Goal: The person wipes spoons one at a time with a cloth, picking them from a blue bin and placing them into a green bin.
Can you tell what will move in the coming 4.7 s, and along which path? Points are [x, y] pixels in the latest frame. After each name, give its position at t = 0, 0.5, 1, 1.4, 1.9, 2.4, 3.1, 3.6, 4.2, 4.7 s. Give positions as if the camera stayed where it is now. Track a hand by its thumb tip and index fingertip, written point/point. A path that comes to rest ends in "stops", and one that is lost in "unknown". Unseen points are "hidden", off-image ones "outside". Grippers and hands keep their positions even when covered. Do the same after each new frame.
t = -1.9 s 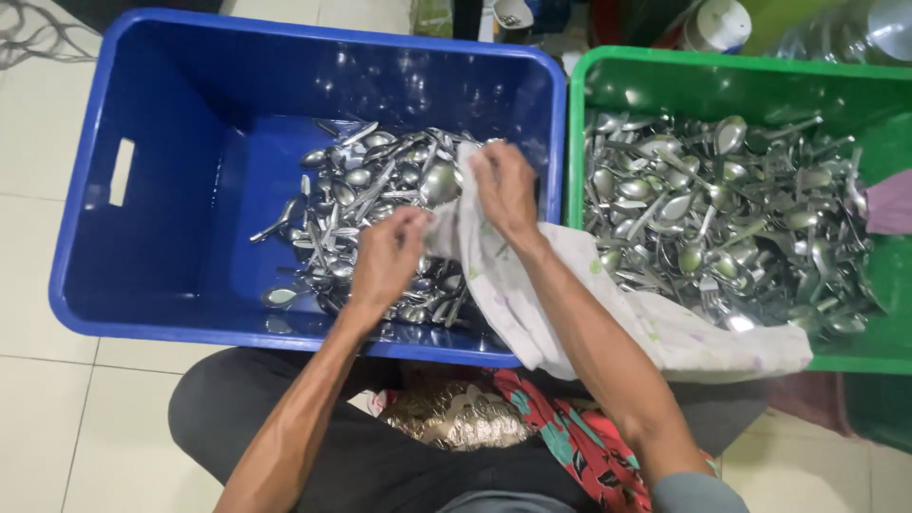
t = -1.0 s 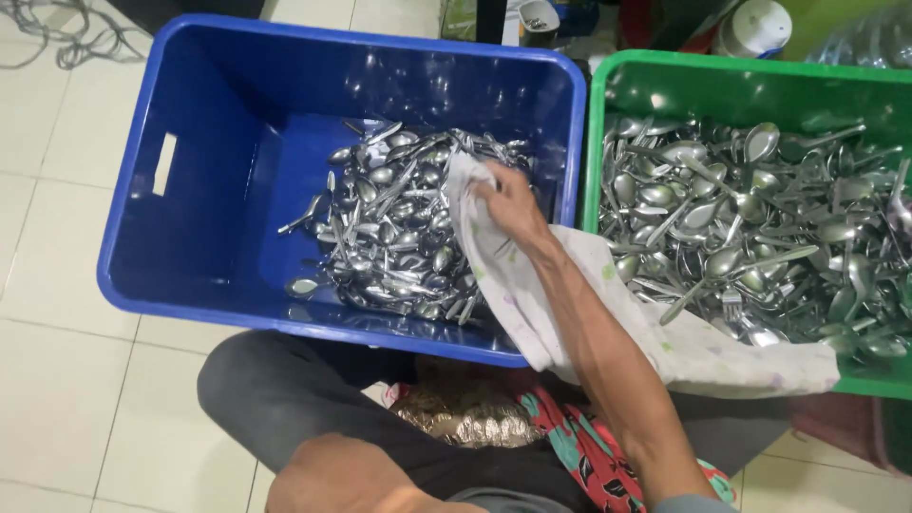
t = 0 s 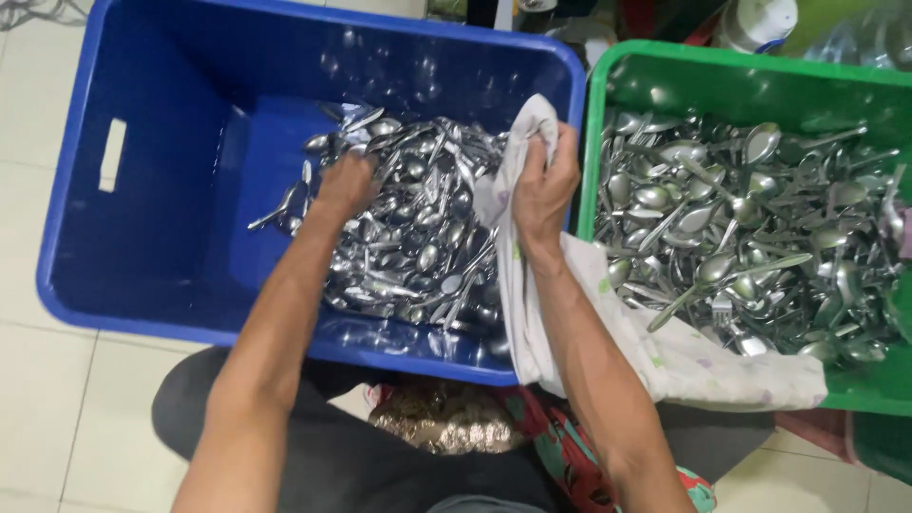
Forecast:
steel spoon: hidden [318, 149] [300, 193] [404, 171] [429, 200] [433, 200] [437, 195] [429, 202] [451, 198] [460, 206]
left hand: [372, 182]/[370, 170] [329, 179]/[333, 168] [334, 209]/[321, 190] [385, 210]/[398, 219] [411, 225]/[421, 237] [414, 225]/[426, 234] [423, 222]/[430, 239] [429, 231]/[427, 244] [430, 230]/[431, 232] [446, 230]/[448, 224]
right hand: [536, 140]/[536, 129] [520, 140]/[520, 127] [498, 148]/[499, 124] [472, 157]/[474, 154] [455, 165]/[461, 169] [453, 173]/[457, 173] [484, 147]/[477, 144] [449, 171]/[451, 176] [520, 138]/[510, 137] [464, 167]/[466, 164]

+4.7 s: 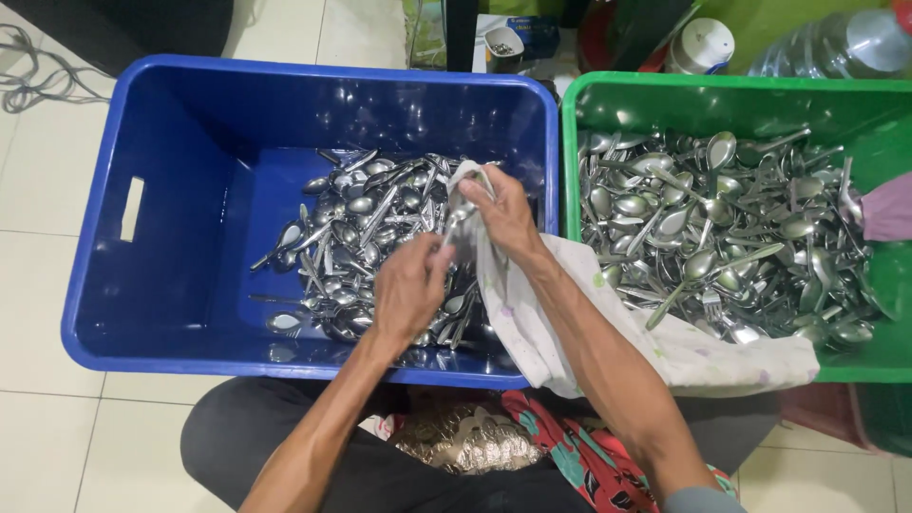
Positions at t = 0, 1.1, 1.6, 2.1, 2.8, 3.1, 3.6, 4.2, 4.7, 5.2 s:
steel spoon: [453, 224] [403, 221] [409, 239] [416, 242] [382, 230] [412, 162] [384, 178] [409, 190] [423, 203] [444, 214]
left hand: [442, 247]/[443, 242] [387, 195]/[417, 187] [361, 188]/[396, 188] [371, 195]/[401, 191] [326, 177]/[358, 181] [429, 230]/[437, 228] [423, 213]/[430, 202] [399, 223]/[426, 233] [404, 233]/[429, 240] [428, 249]/[438, 251]
right hand: [453, 188]/[455, 186] [411, 237]/[399, 227] [436, 216]/[461, 211] [419, 221]/[420, 216] [413, 254]/[415, 259] [438, 209]/[437, 214] [423, 223]/[427, 231] [444, 196]/[445, 183] [470, 169]/[472, 168] [479, 157]/[473, 151]

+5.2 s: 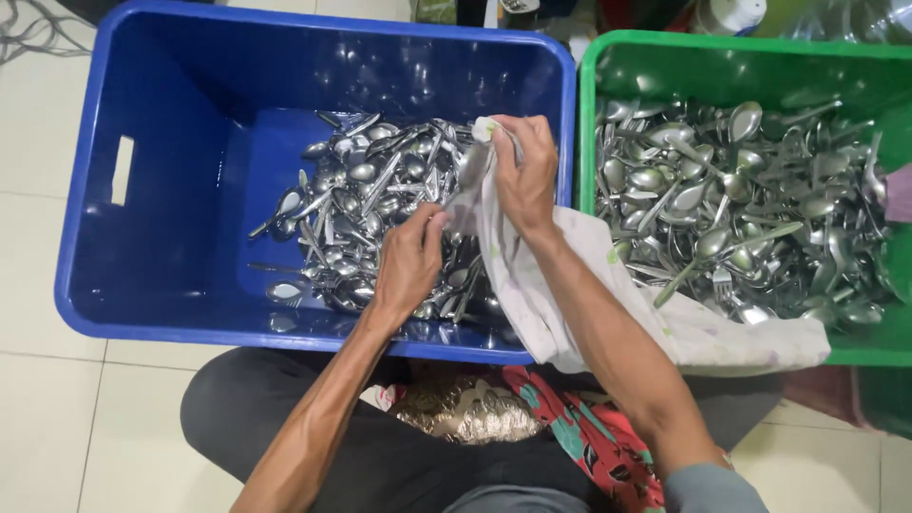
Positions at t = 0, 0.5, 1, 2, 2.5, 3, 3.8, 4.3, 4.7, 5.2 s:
steel spoon: [456, 192] [453, 192] [428, 254] [416, 226] [389, 226] [377, 198] [420, 185] [448, 193] [423, 209] [399, 214]
left hand: [439, 228]/[449, 230] [440, 225]/[446, 212] [395, 186]/[426, 172] [388, 176]/[415, 188] [333, 166]/[365, 173] [378, 194]/[411, 187] [417, 216]/[427, 212] [441, 236]/[445, 202] [420, 201]/[431, 205] [385, 175]/[402, 191]
right hand: [495, 133]/[489, 126] [482, 148]/[476, 149] [424, 215]/[426, 209] [417, 218]/[416, 218] [406, 244]/[400, 251] [411, 229]/[404, 235] [462, 167]/[463, 172] [460, 173]/[463, 169] [437, 201]/[438, 202] [415, 238]/[415, 244]

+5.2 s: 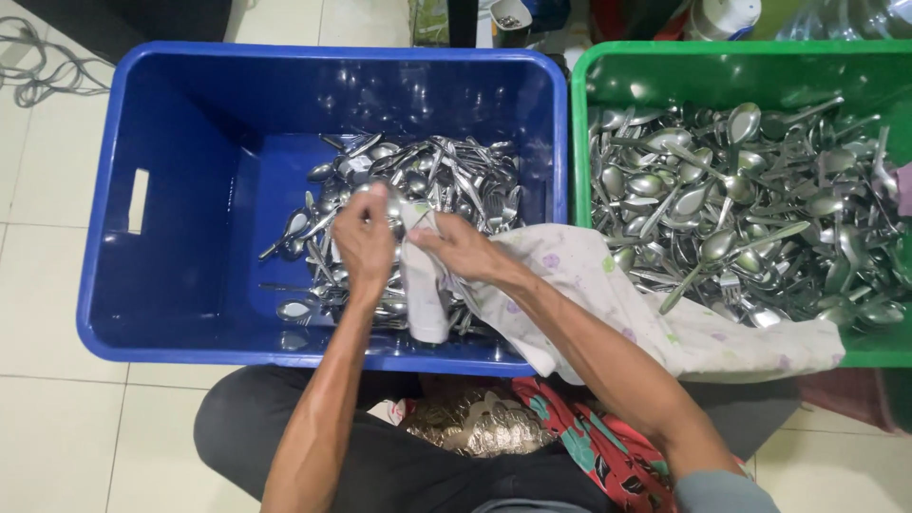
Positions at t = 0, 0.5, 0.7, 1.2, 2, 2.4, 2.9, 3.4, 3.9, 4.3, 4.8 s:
white floral cloth: [598, 296] [585, 296] [587, 299] [561, 290] [583, 304] [578, 303] [587, 305] [593, 298] [596, 291] [602, 298] [589, 304]
steel spoon: [399, 225] [459, 117] [531, 133] [755, 184] stops
steel spoon: hidden hidden hidden hidden hidden hidden hidden hidden [368, 203] [404, 193] [415, 215]
left hand: [375, 188]/[393, 203] [424, 113]/[431, 77] [475, 148]/[467, 103] [378, 231]/[388, 237] [380, 205]/[391, 199] [407, 223]/[410, 219] [368, 184]/[375, 178] [377, 219]/[369, 222] [372, 202]/[368, 211] [385, 224]/[397, 242] [403, 235]/[410, 256]
right hand: [406, 249]/[407, 255] [411, 265]/[408, 251] [412, 243]/[405, 220] [463, 189]/[454, 171] [483, 195]/[470, 189] [464, 205]/[475, 192] [450, 193]/[449, 181] [474, 159]/[483, 156] [464, 155]/[457, 145] [461, 167]/[455, 155] [438, 190]/[441, 183]

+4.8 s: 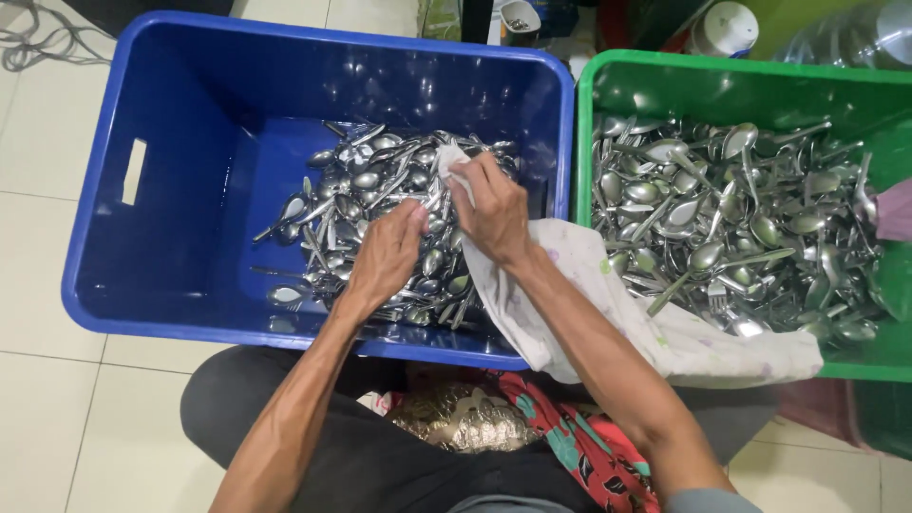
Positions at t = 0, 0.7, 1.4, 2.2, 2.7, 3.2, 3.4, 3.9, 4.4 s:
steel spoon: [432, 197] [442, 181] [442, 196] [463, 190] [438, 165] [430, 182] [434, 188] [418, 199] [384, 193]
left hand: [419, 215]/[424, 237] [411, 209]/[423, 233] [437, 220]/[433, 233] [454, 231]/[464, 251] [429, 214]/[446, 231] [430, 200]/[429, 191] [441, 204]/[433, 189] [418, 167]/[449, 180] [359, 147]/[400, 160]
right hand: [455, 175]/[458, 167] [493, 149]/[494, 142] [470, 163]/[464, 167] [474, 159]/[476, 171] [470, 191]/[450, 176] [452, 192]/[447, 200] [444, 191]/[457, 210] [433, 215]/[436, 243] [431, 222]/[427, 249]

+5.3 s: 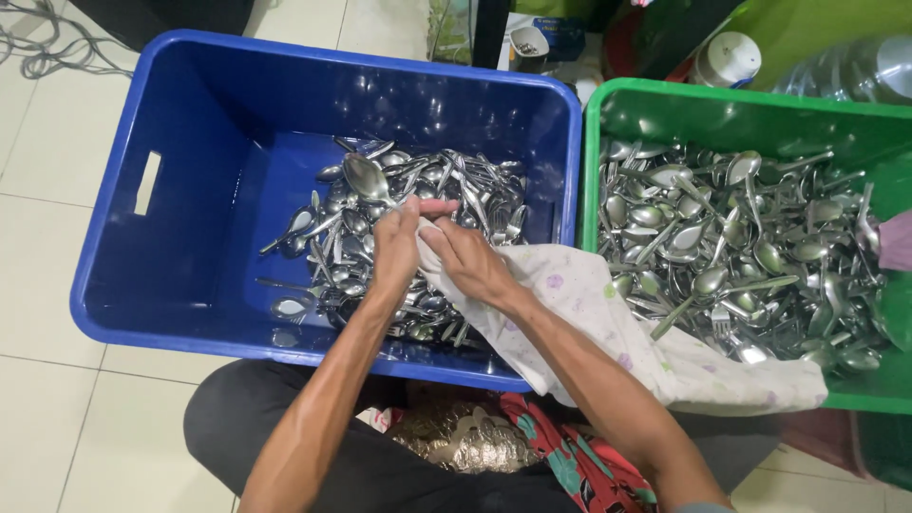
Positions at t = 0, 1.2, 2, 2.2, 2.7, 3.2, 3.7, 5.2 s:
steel spoon: [395, 208] [437, 217] [400, 199] [407, 238] [450, 275] [432, 232] [442, 210] [404, 246]
left hand: [408, 196]/[445, 201] [427, 230]/[446, 227] [406, 200]/[413, 195] [373, 199]/[375, 195] [441, 285]/[452, 286] [412, 228]/[433, 237] [408, 233]/[423, 247] [390, 233]/[394, 229]
right hand: [428, 237]/[437, 251] [465, 197]/[458, 182] [433, 249]/[432, 243] [456, 248]/[453, 246] [479, 202]/[484, 205] [439, 224]/[428, 208] [505, 157]/[491, 147] [428, 267]/[436, 266]

